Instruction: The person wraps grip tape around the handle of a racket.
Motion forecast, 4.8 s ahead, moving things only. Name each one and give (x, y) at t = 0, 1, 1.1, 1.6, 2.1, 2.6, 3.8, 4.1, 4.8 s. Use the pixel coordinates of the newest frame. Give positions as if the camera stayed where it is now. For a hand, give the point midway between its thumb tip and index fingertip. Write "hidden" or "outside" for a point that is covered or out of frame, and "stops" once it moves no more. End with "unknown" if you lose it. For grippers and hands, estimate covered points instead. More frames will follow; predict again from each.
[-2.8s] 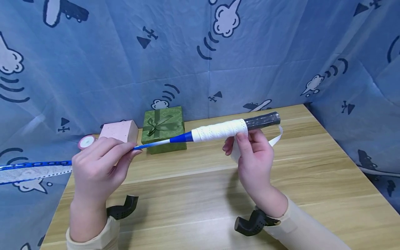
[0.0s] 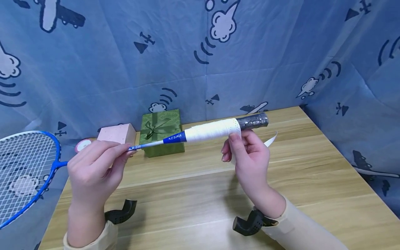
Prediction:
left hand: (138, 148) (137, 154) (137, 155) (140, 156) stops

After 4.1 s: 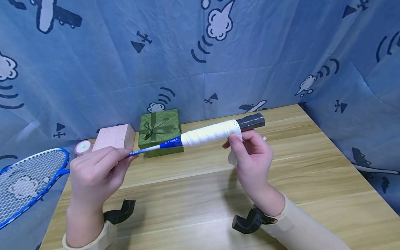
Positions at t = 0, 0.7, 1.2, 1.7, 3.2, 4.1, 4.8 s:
left hand: (138, 156) (139, 154) (136, 148) (137, 151) (137, 150) (139, 151) (141, 152)

